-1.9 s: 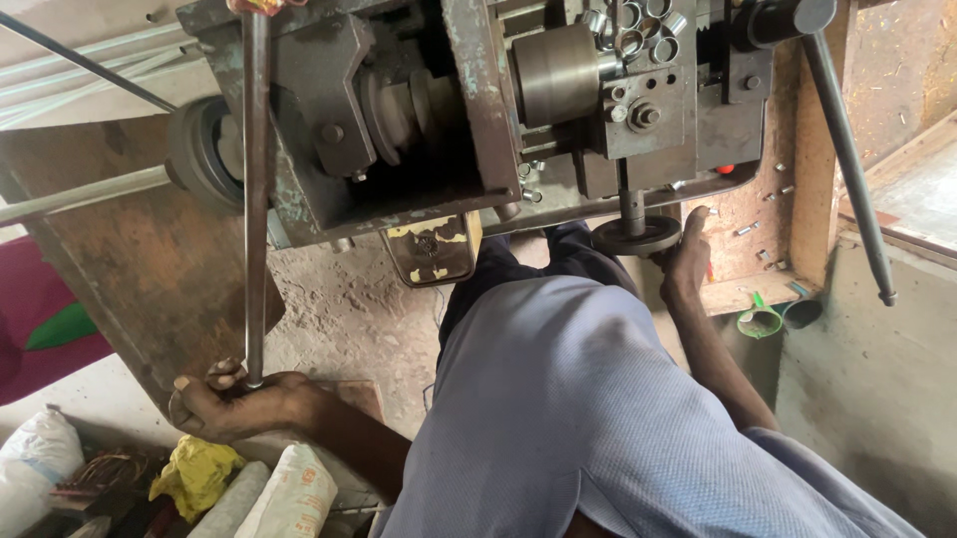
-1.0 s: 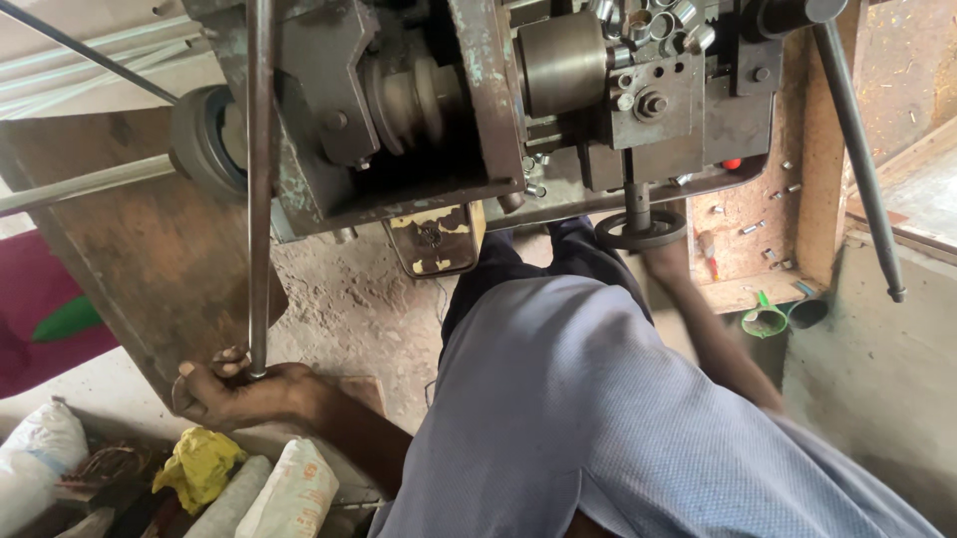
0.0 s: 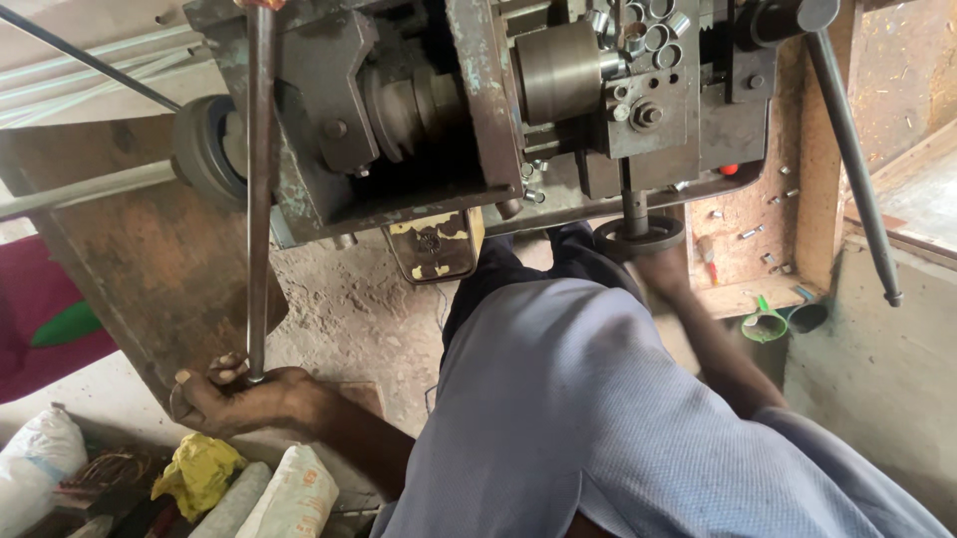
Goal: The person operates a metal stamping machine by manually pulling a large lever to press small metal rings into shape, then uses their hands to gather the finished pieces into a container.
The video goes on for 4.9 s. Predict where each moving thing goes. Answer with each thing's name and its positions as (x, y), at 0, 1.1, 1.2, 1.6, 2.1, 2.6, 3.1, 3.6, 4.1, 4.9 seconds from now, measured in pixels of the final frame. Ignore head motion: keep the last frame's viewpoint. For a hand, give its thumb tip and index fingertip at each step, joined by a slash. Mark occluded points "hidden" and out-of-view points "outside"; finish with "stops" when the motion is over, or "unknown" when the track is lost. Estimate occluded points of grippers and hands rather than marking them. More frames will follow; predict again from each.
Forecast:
left hand: (184, 379)/(194, 378) (195, 377)/(201, 378) (193, 377)/(202, 378) (205, 383)/(208, 374) (188, 377)/(195, 380) (188, 375)/(199, 377) (193, 376)/(201, 379) (191, 379)/(202, 385) (211, 379)/(211, 374) (185, 371)/(194, 378)
right hand: (626, 243)/(620, 237) (681, 226)/(653, 240) (614, 244)/(614, 254) (640, 270)/(629, 279) (600, 267)/(598, 258) (639, 241)/(623, 246) (716, 212)/(667, 237) (595, 239)/(596, 239) (599, 245)/(608, 246) (621, 254)/(615, 266)

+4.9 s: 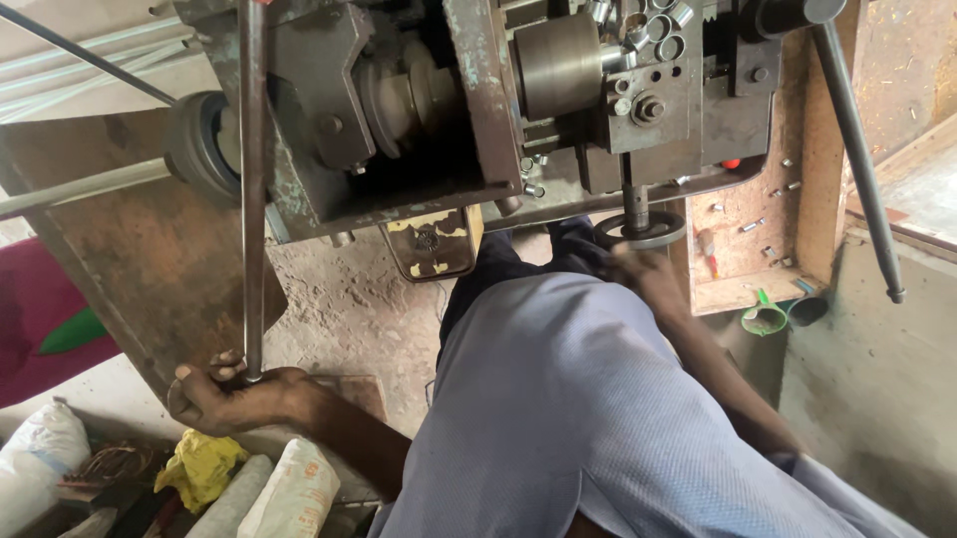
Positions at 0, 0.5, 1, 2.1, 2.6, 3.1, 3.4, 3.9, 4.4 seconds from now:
right hand: (622, 250)/(616, 262) (717, 208)/(663, 227) (648, 236)/(648, 232) (650, 250)/(647, 232) (699, 213)/(661, 220) (716, 206)/(664, 231) (624, 242)/(621, 246) (599, 254)/(606, 259) (649, 254)/(641, 242)

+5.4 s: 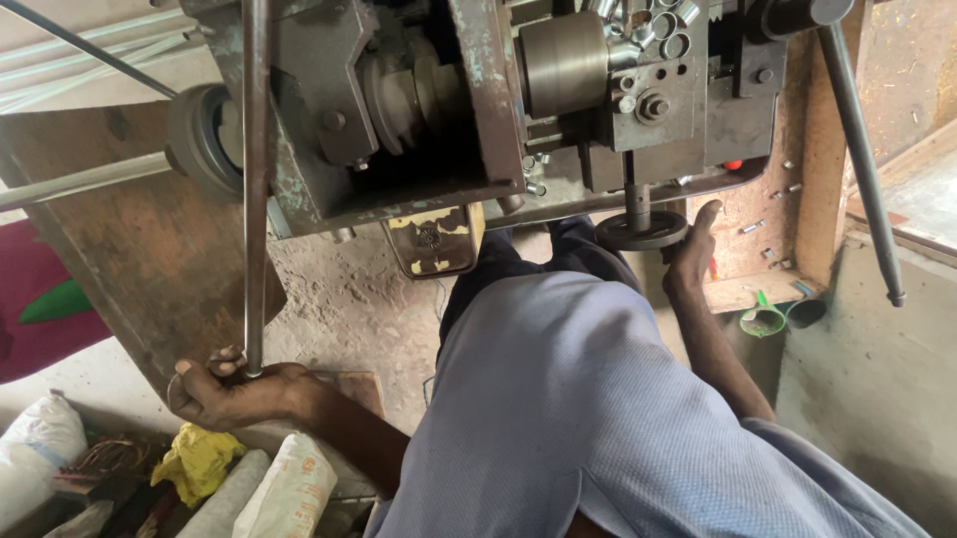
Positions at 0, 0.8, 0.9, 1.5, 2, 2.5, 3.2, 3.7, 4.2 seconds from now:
right hand: (720, 207)/(667, 230) (625, 265)/(621, 270) (589, 251)/(596, 257) (658, 241)/(648, 234) (712, 212)/(669, 225) (714, 206)/(662, 231) (646, 261)/(634, 269) (587, 253)/(597, 248) (628, 247)/(619, 256)

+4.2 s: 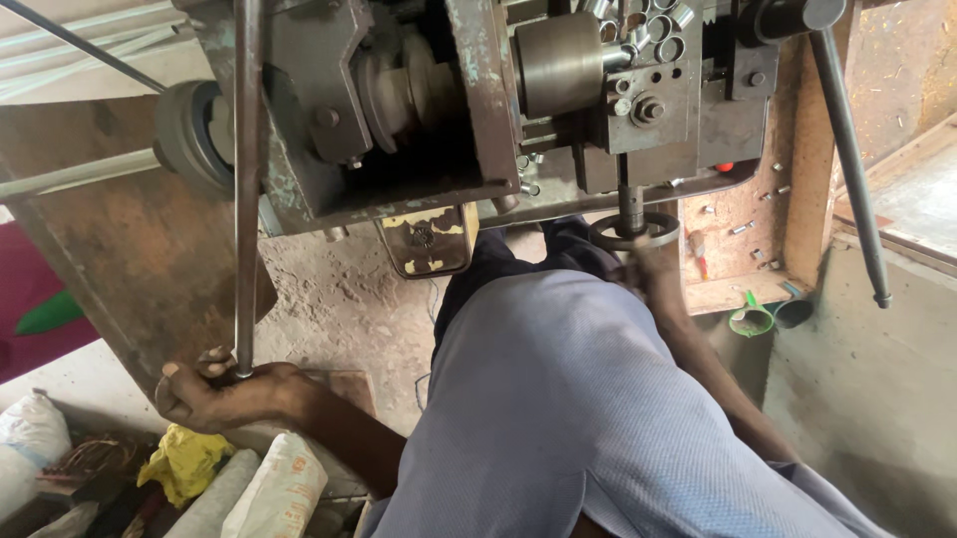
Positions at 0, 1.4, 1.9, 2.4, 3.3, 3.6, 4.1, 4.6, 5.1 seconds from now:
right hand: (625, 248)/(616, 257) (619, 273)/(615, 273) (601, 261)/(605, 263) (643, 234)/(628, 249) (634, 239)/(621, 267) (652, 247)/(651, 248) (616, 237)/(614, 239) (594, 259)/(597, 249) (713, 216)/(660, 229)

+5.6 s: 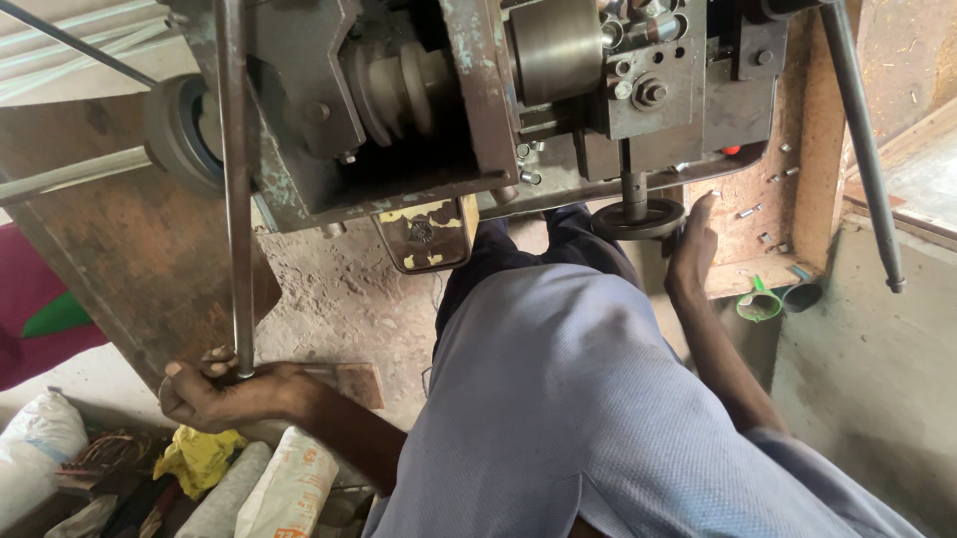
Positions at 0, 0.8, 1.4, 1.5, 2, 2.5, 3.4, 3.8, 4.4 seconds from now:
left hand: (170, 370)/(183, 378) (190, 368)/(195, 376) (165, 373)/(175, 378) (165, 370)/(176, 377) (168, 371)/(182, 381) (178, 367)/(187, 375) (172, 373)/(179, 378) stops
right hand: (715, 200)/(665, 235) (622, 226)/(612, 221) (606, 237)/(597, 226) (600, 251)/(593, 246) (712, 199)/(660, 221) (642, 224)/(631, 227) (594, 244)/(594, 232) (615, 236)/(612, 218) (713, 201)/(659, 216)

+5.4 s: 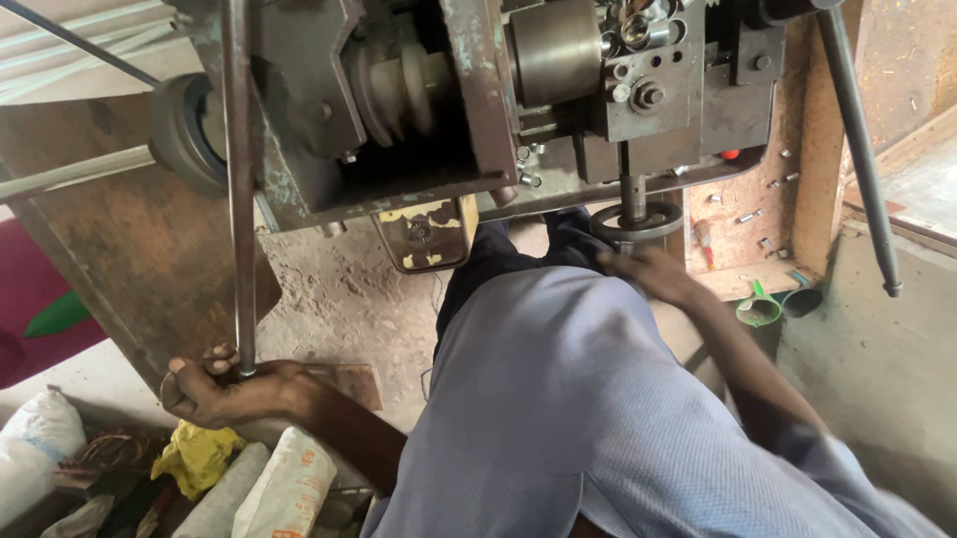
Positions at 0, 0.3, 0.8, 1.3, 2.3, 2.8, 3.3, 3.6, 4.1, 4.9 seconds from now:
right hand: (610, 260)/(620, 275) (631, 224)/(617, 217) (610, 228)/(613, 223) (711, 198)/(661, 213) (666, 241)/(657, 251) (599, 232)/(602, 233) (609, 247)/(608, 253) (705, 199)/(661, 214) (712, 191)/(655, 209) (608, 247)/(609, 244)

